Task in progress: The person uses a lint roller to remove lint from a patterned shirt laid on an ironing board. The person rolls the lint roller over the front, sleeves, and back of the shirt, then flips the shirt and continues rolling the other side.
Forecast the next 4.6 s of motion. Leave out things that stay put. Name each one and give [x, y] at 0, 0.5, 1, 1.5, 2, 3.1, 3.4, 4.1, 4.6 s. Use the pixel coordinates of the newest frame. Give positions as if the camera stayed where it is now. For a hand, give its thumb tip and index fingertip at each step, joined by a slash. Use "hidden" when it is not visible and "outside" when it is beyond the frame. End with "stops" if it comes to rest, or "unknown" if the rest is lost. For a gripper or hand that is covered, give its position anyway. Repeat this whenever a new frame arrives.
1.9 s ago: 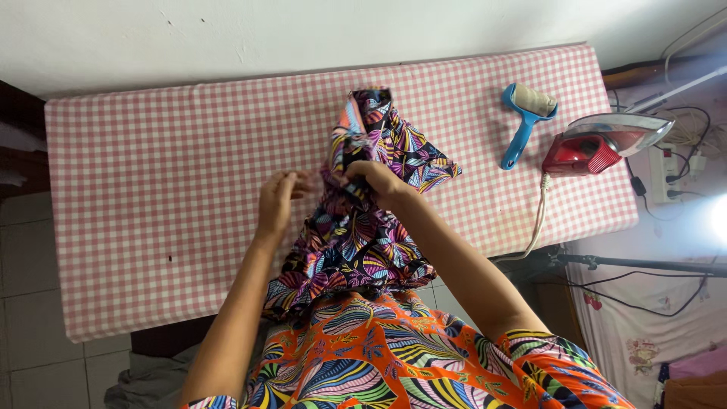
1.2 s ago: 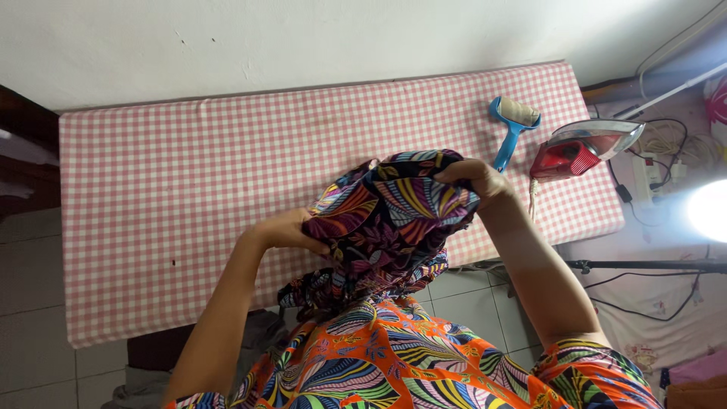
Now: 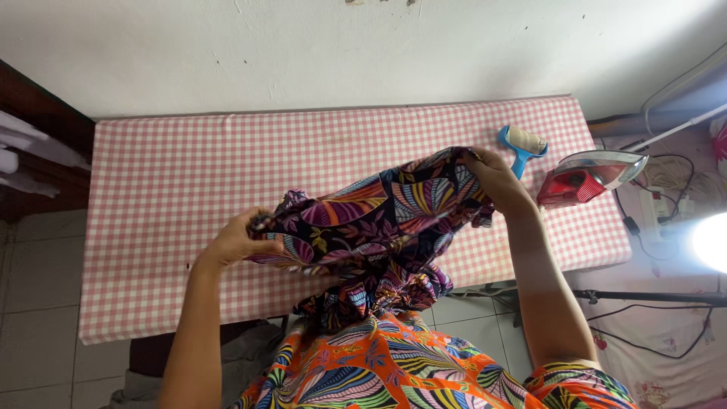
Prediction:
black shirt with colorful leaf pattern: [369, 227] [340, 225] [346, 202] [347, 212] [349, 210] [345, 213] [344, 211] [352, 229] [346, 229]
left hand: [278, 244]/[275, 225] [176, 181]/[183, 185] [268, 203]/[244, 184] [243, 206]/[229, 210] [239, 198]/[219, 193] [321, 263]/[333, 262] [315, 259]/[314, 258] [277, 301]/[266, 312] [241, 224]/[214, 231]
right hand: [463, 157]/[452, 159] [493, 165]/[473, 151] [413, 193]/[426, 166] [446, 184]/[472, 172] [459, 156]/[461, 164] [385, 260]/[381, 264] [398, 250]/[388, 252] [478, 296]/[493, 275] [462, 198]/[487, 178]

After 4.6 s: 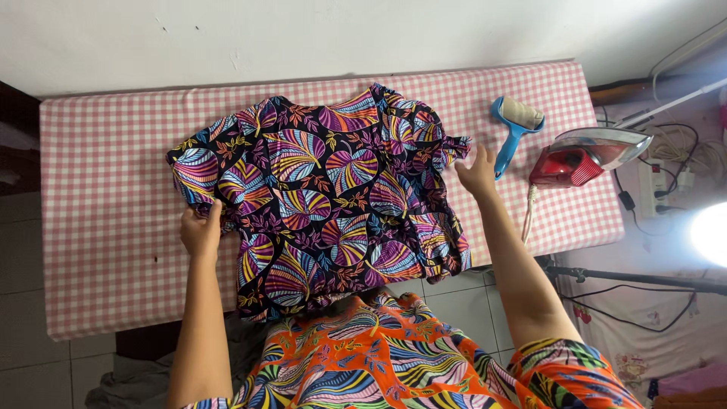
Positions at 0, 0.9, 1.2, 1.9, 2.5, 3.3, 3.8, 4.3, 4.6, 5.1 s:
black shirt with colorful leaf pattern: [332, 202] [324, 202] [325, 199] [321, 206] [317, 206] [319, 205] [339, 196] [334, 193] stops
blue lint roller: [516, 128] [516, 128] [516, 128] [516, 128] [504, 128] [352, 128] [243, 181] [250, 205] [218, 157] [238, 193]
left hand: [218, 199]/[190, 208] [193, 197]/[158, 197] [193, 201]/[155, 189] [188, 220]/[182, 208] [191, 217]/[174, 202] [190, 216]/[170, 204] [186, 208]/[161, 196] [184, 171]/[159, 155] [173, 177]/[177, 170] [167, 171]/[153, 177]
right hand: [454, 165]/[481, 143] [437, 151]/[455, 149] [454, 119]/[451, 125] [476, 106]/[477, 86] [472, 169]/[480, 143] [380, 164]/[367, 147] [278, 197]/[251, 180] [260, 227]/[248, 198] [227, 199]/[223, 163] [243, 220]/[236, 184]

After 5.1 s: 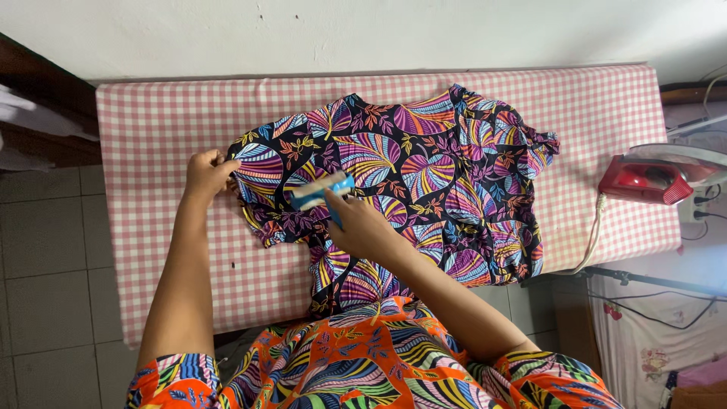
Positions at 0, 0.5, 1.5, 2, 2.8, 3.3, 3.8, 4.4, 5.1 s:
blue lint roller: [324, 194] [328, 190] [285, 192] [301, 234] [321, 243] [307, 170] [333, 186] [348, 237] [351, 198]
left hand: [236, 162]/[223, 168] [239, 179]/[209, 167] [276, 247]/[241, 223] [275, 250]/[240, 219] [274, 251]/[241, 219] [272, 250]/[238, 219] [271, 215]/[249, 198] [278, 147]/[261, 139] [252, 133]/[245, 143]
right hand: [333, 223]/[327, 185] [335, 221]/[329, 185] [299, 237]/[289, 196] [312, 268]/[298, 225] [326, 263]/[322, 234] [316, 212]/[313, 175] [335, 216]/[336, 185] [348, 257]/[352, 237] [352, 226]/[354, 194]

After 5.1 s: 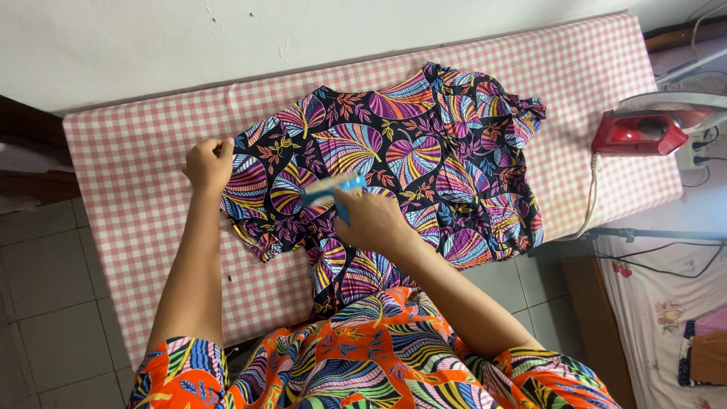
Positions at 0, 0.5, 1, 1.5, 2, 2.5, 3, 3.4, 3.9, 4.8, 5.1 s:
blue lint roller: [335, 192] [329, 125] [350, 223] [327, 192] [342, 135] [366, 224] [373, 121] [405, 208] [392, 114] [421, 111] [452, 171]
left hand: [231, 140]/[226, 151] [299, 193]/[286, 173] [298, 227]/[287, 205] [289, 225]/[283, 204] [295, 225]/[284, 204] [304, 215]/[285, 199] [337, 211]/[319, 190] [336, 211]/[318, 190] [332, 208]/[315, 189] [354, 191]/[329, 172] [354, 191]/[329, 172]
right hand: [340, 220]/[338, 187] [333, 171]/[337, 131] [352, 245]/[345, 218] [329, 244]/[326, 202] [341, 180]/[343, 140] [374, 232]/[371, 215] [375, 173]/[376, 132] [404, 231]/[402, 204] [400, 165]/[400, 124] [427, 165]/[427, 123] [465, 205]/[451, 173]

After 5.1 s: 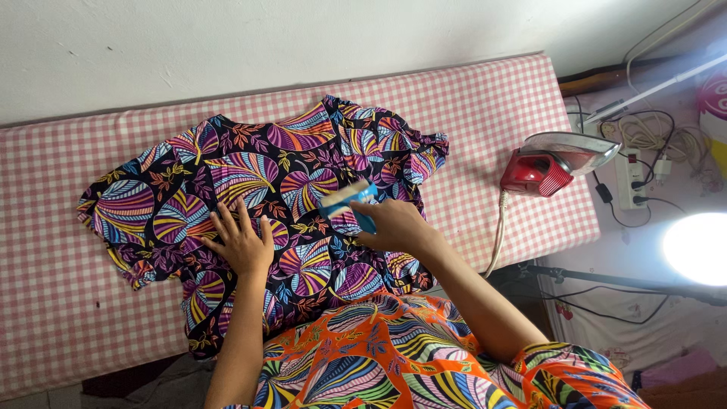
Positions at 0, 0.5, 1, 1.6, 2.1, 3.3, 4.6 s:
black shirt with colorful leaf pattern: [277, 219] [277, 219] [277, 219] [277, 219] [277, 219] [276, 213] [270, 204]
blue lint roller: [351, 201] [331, 122] [364, 176] [348, 147] [355, 150] [382, 178] [358, 169]
left hand: [264, 218]/[239, 199] [261, 218]/[235, 198] [263, 217]/[237, 197] [259, 215]/[235, 197] [257, 213]/[233, 195] [358, 193]/[366, 208] [364, 176]/[370, 178]
right hand: [363, 236]/[351, 202] [343, 176]/[339, 137] [382, 209]/[372, 179] [370, 201]/[368, 154] [368, 185]/[370, 146] [390, 198]/[386, 169] [433, 105]/[443, 109]

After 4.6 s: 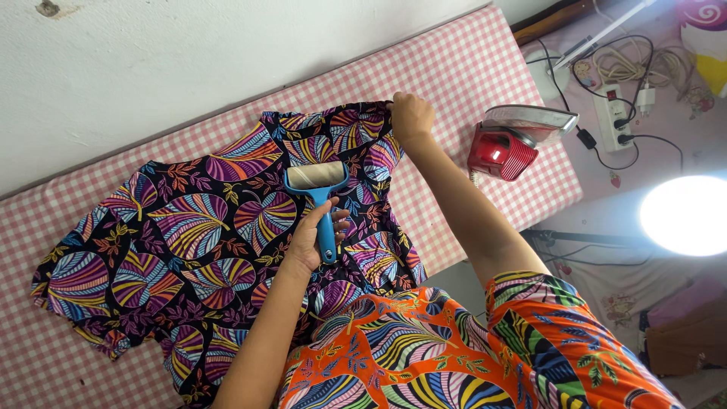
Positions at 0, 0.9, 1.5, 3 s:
blue lint roller: [319, 195] [321, 194] [319, 194] [327, 176]
left hand: [326, 203]/[335, 200] [328, 202]/[337, 199] [325, 202]/[336, 198] [298, 246]/[282, 222]
right hand: [388, 105]/[400, 106] [386, 159]/[386, 150] [373, 195]/[388, 150] [346, 203]/[335, 179]

